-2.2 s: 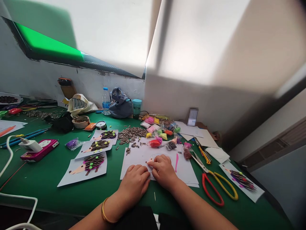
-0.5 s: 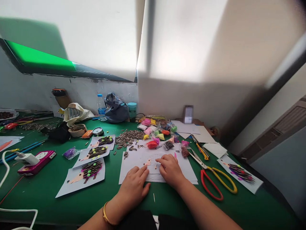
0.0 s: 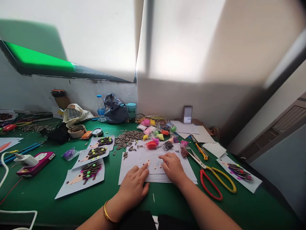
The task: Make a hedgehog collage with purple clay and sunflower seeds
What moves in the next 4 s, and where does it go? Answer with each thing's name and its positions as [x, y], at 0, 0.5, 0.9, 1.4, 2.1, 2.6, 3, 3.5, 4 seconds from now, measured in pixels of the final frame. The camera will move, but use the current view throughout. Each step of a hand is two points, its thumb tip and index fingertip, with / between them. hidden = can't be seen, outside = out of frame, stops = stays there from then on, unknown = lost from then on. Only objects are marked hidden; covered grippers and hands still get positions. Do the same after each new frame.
left hand: [145, 183]/[149, 176] [142, 164]/[145, 159] [142, 155]/[144, 153] [146, 165]/[147, 153] [136, 152]/[137, 154] [142, 161]/[148, 158] [143, 162]/[150, 161] [141, 160]/[149, 160] [139, 160]/[146, 157]
right hand: [165, 162]/[158, 158] [170, 157]/[164, 153] [168, 158]/[163, 155] stops

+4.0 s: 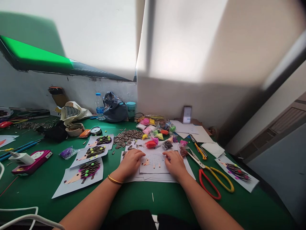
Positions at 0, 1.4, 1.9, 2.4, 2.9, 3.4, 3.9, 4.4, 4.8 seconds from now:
bag of red clay: [151, 144] [150, 141] [150, 143] [151, 144] [155, 154] [154, 156] [157, 159] stops
left hand: [138, 159]/[146, 156] [148, 147]/[148, 141] [146, 148]/[149, 143] [147, 150]/[149, 141] [150, 152]/[149, 147] [152, 154]/[150, 154] [154, 158]/[155, 158] [153, 159]/[154, 164] [154, 158]/[155, 164]
right hand: [168, 158]/[163, 154] [153, 173]/[150, 173] unknown

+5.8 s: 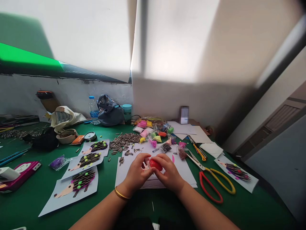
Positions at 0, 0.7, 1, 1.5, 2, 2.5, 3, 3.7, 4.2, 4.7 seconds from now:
bag of red clay: [155, 164] [155, 159] [154, 161] [154, 159] [156, 162] [156, 161] [165, 153] [167, 156] [167, 154] [163, 159]
left hand: [155, 167]/[151, 157] [151, 161]/[147, 151] [150, 157]/[147, 158] [147, 155]/[147, 156] [151, 159]/[150, 160] [151, 160]/[151, 160] [141, 151]/[141, 152] [140, 151]/[140, 152] [141, 151]/[141, 152] [144, 154]/[144, 154]
right hand: [154, 169]/[152, 159] [155, 165]/[155, 154] [155, 166]/[154, 156] [156, 165]/[155, 155] [155, 165]/[154, 158] [156, 164]/[154, 159] [165, 154]/[164, 148] [162, 156]/[165, 149] [165, 154]/[164, 152] [158, 161]/[159, 156]

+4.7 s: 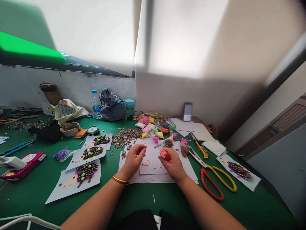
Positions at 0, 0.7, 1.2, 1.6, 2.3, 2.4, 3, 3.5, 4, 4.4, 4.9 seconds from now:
bag of red clay: [165, 154] [160, 159] [160, 162] [158, 162] [151, 146] stops
small bag of purple clay: [176, 138] [176, 138] [176, 138] [176, 138] [174, 137] [173, 137] [162, 143] [157, 153] stops
left hand: [146, 149]/[147, 149] [155, 161]/[157, 158] [158, 166]/[160, 166] [154, 159]/[156, 160] [147, 141]/[146, 141] [147, 143]/[146, 139] [155, 145]/[155, 141] [153, 151]/[150, 156] stops
right hand: [160, 156]/[161, 151] [157, 162]/[155, 152] [156, 163]/[156, 159] [153, 165]/[154, 158] [174, 138]/[176, 139] [175, 138]/[175, 139] [170, 145]/[165, 141] [157, 159]/[155, 149] [157, 158]/[154, 152] [156, 159]/[154, 154] [157, 155]/[155, 154]

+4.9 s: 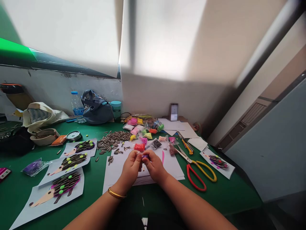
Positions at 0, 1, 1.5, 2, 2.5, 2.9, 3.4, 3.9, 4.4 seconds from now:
scissors with red and yellow handles: [193, 165] [193, 165] [193, 165] [193, 163] [192, 164] [174, 139] [162, 132] [160, 132] [160, 129]
right hand: [144, 158]/[142, 157] [150, 154]/[150, 151] [150, 154]/[149, 151] [187, 165]/[183, 157] [197, 171]/[193, 162] [177, 138]/[175, 137] [161, 133]/[161, 130] [160, 129]/[158, 126] [150, 155]/[148, 149]

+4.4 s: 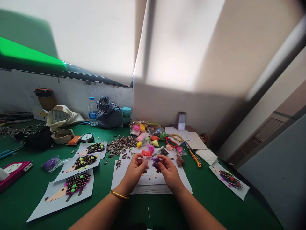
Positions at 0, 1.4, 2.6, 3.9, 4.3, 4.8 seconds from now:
left hand: [149, 160]/[145, 160] [151, 166]/[152, 164] [148, 168]/[154, 164] [153, 167]/[153, 167] [152, 166]/[152, 164] [152, 164]/[152, 160]
right hand: [158, 163]/[156, 157] [156, 167]/[155, 160] [157, 168]/[153, 164] [155, 169]/[152, 166] [156, 169]/[157, 159] [160, 165]/[158, 161]

